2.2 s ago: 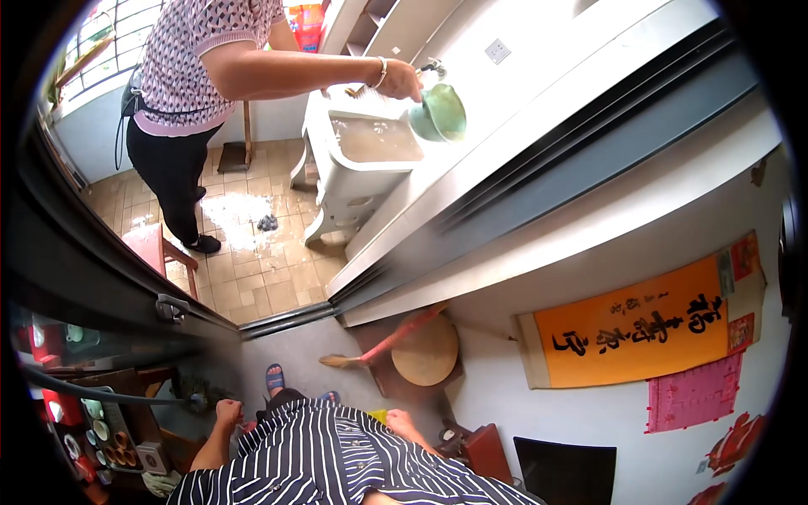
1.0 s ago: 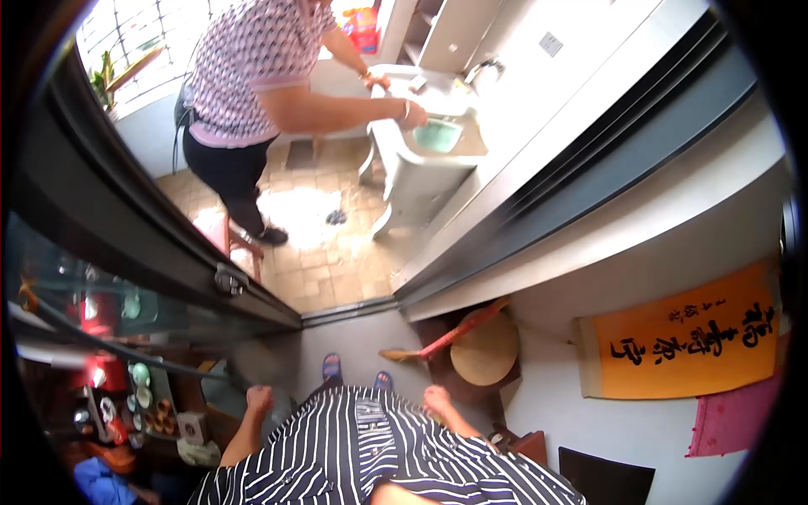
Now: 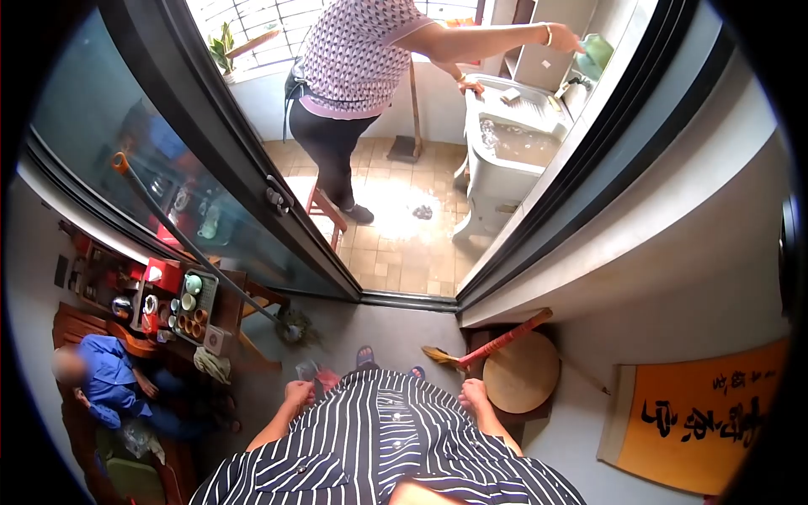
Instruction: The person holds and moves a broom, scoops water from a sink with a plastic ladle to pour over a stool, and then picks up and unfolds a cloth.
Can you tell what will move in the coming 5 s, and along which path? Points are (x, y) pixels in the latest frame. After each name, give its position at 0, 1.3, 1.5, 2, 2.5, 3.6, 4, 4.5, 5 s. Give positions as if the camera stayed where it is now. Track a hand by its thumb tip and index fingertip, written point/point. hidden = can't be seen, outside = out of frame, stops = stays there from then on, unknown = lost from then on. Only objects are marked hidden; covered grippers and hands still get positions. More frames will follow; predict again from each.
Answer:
left hand: (312, 383)/(313, 387) (313, 395)/(310, 400) (317, 398)/(315, 400) (315, 401)/(313, 404) (318, 402)/(316, 404) (320, 409)/(320, 412) (307, 391)/(310, 397) (310, 388)/(311, 389) (307, 381)/(310, 383)
right hand: (465, 386)/(463, 383) (473, 405)/(469, 403) (472, 402)/(468, 400) (470, 404)/(467, 402) (470, 402)/(467, 399) (472, 399)/(471, 397) (460, 392)/(459, 388) stops

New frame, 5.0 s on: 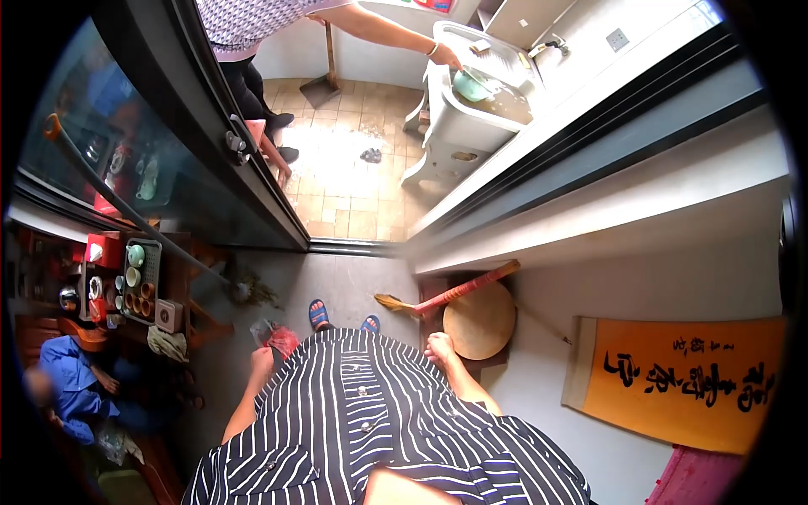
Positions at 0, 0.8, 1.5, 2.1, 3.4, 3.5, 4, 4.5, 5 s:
grey-handled mop with orange tip: (136, 220) (136, 220) (136, 220) (136, 220) (150, 310) (140, 311) (156, 328) (190, 364) (140, 331)
left hand: (274, 350)/(276, 351) (268, 352)/(271, 354) (245, 355)/(248, 357) (193, 304)/(197, 304) (149, 260)/(156, 272) (136, 261)/(146, 279) (40, 363)/(60, 381) (69, 424)/(79, 441) (50, 378)/(69, 394)
right hand: (429, 339)/(428, 336) (422, 345)/(419, 342) (404, 325)/(403, 321) (331, 284)/(332, 274) (395, 249)/(392, 247) (381, 253)/(379, 251) (236, 300)/(236, 315) (251, 291)/(247, 305) (274, 296)/(272, 306)

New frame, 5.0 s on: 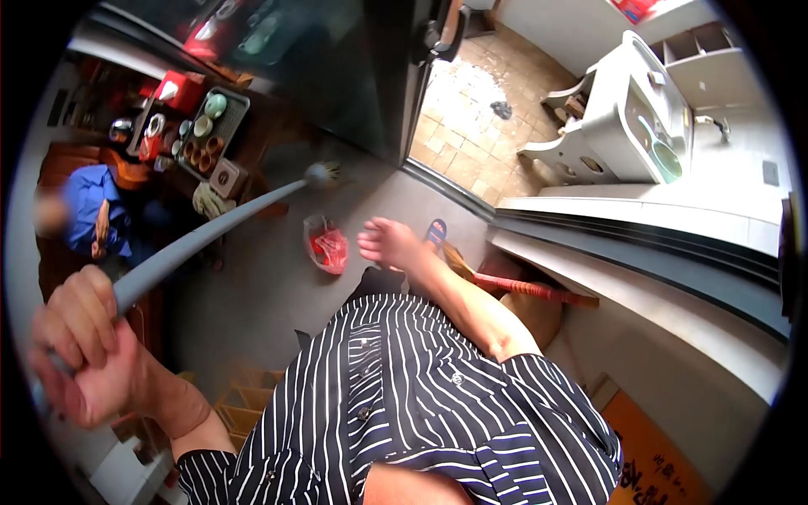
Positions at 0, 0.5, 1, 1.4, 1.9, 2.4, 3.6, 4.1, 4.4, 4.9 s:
grey-handled mop with orange tip: (208, 231) (219, 114) (234, 102) (234, 104) (236, 108) (236, 108) (236, 108) (236, 108) hidden hidden
straw broom with red handle: (515, 285) (515, 285) (515, 285) (515, 285) (523, 288) (503, 297) (527, 239) (548, 173) (560, 140) (574, 108)
left hand: (43, 347)/(75, 356) (229, 92)/(227, 108) (252, 76)/(243, 85) (242, 68)/(208, 75) (258, 196)/(225, 191) (280, 262)/(256, 254) (305, 260)/(303, 257) (325, 286)/(324, 283) (330, 303)/(329, 300) (339, 305)/(339, 303)
right hand: (376, 219)/(367, 227) (484, 265)/(477, 266) (507, 291)/(502, 291) (540, 284)/(542, 277) (555, 301)/(557, 297) (526, 332)/(523, 326) (519, 284)/(525, 278) (538, 209)/(539, 212) (552, 169)/(556, 174) (575, 117)/(574, 118)

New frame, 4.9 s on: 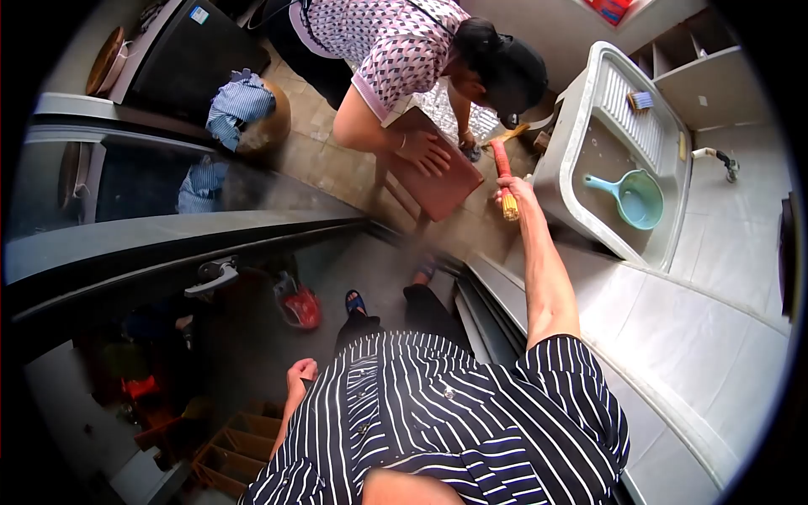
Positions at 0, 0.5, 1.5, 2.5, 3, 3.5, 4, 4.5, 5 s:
straw broom with red handle: (502, 167) (503, 149) (523, 125) (482, 216) (384, 207) (330, 180) (374, 195) (412, 212) (385, 228)
left hand: (313, 363)/(313, 361) (312, 367)/(312, 366) (314, 366)/(314, 364) (324, 366)/(324, 364) (312, 375)/(311, 373) (327, 397)/(326, 397) (312, 364)/(312, 363) (314, 363)/(315, 362) (306, 368)/(306, 367)
right hand: (498, 179)/(499, 179) (502, 165)/(504, 167) (531, 129)/(530, 134) (477, 242)/(482, 243) (396, 243)/(398, 235) (346, 194)/(349, 198) (403, 223)/(405, 215) (436, 244)/(437, 245) (409, 261)/(409, 258)

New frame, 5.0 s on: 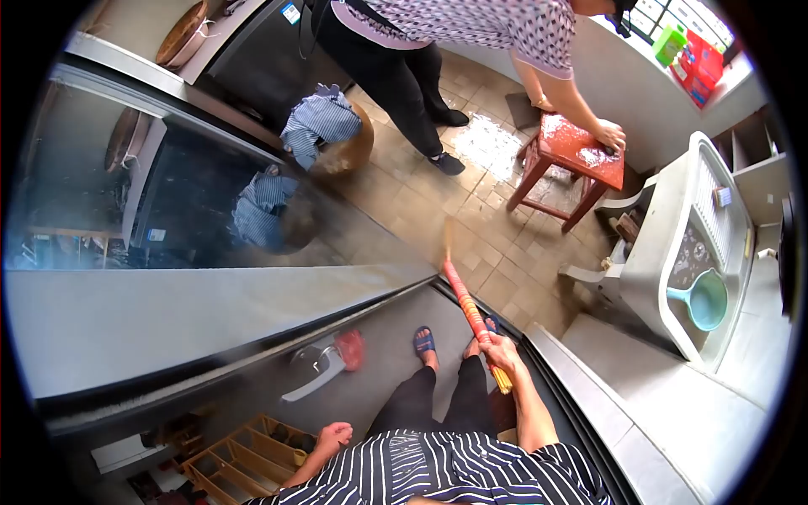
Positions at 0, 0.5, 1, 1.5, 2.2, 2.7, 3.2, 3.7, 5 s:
straw broom with red handle: (466, 303) (541, 310) (488, 314) (559, 320) (546, 342) (513, 285) (529, 320) (573, 340) (567, 346)
green plastic ladle: (707, 300) (707, 300) (707, 300) (707, 300) (707, 300) (707, 300) (707, 300) (707, 300) (695, 277)
left hand: (351, 429)/(351, 426) (349, 427)/(348, 424) (347, 422)/(346, 418) (352, 425)/(356, 420) (343, 393)/(342, 388) (340, 419)/(337, 414) (346, 418)/(344, 413) (353, 418)/(351, 412) (351, 435)/(352, 432)
right hand: (485, 346)/(485, 341) (540, 353)/(541, 352) (501, 371)/(502, 365) (556, 358)/(558, 360) (551, 359)/(548, 363) (536, 320)/(533, 323) (551, 357)/(552, 346) (603, 378)/(608, 376) (659, 271)/(652, 280)

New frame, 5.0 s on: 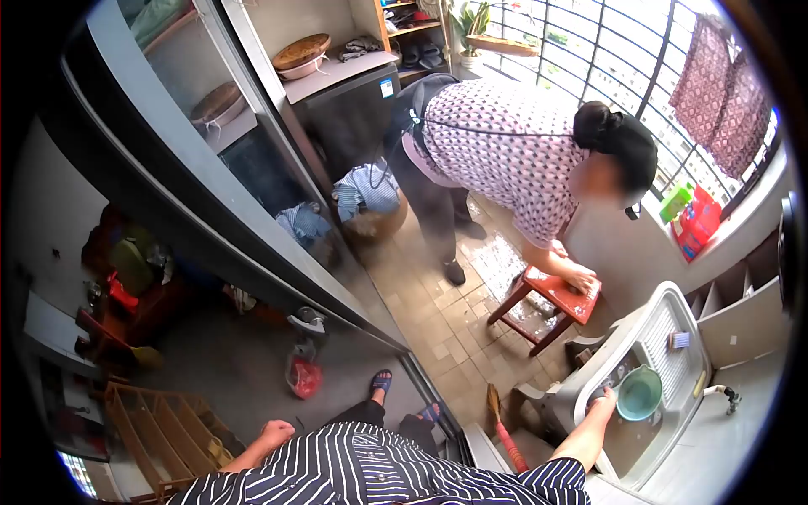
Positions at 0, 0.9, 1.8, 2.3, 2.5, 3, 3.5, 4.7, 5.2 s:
green plastic ladle: (638, 394) (646, 399) (617, 326) (563, 293) (565, 280) (566, 296) (560, 278) (532, 292) (500, 285)
left hand: (291, 430)/(292, 429) (332, 409)/(332, 407) (304, 360)/(307, 360) (297, 384)/(301, 384) (309, 400)/(308, 399) (330, 400)/(330, 399) (326, 399)/(326, 398) (324, 400)/(324, 400) (320, 403)/(320, 403)
right hand: (605, 385)/(598, 394) (613, 409)/(610, 413) (593, 374)/(588, 379) (534, 341)/(532, 345) (543, 323)/(542, 327) (553, 341)/(552, 344) (551, 325)/(549, 329) (539, 343)/(537, 346) (508, 332)/(507, 335)

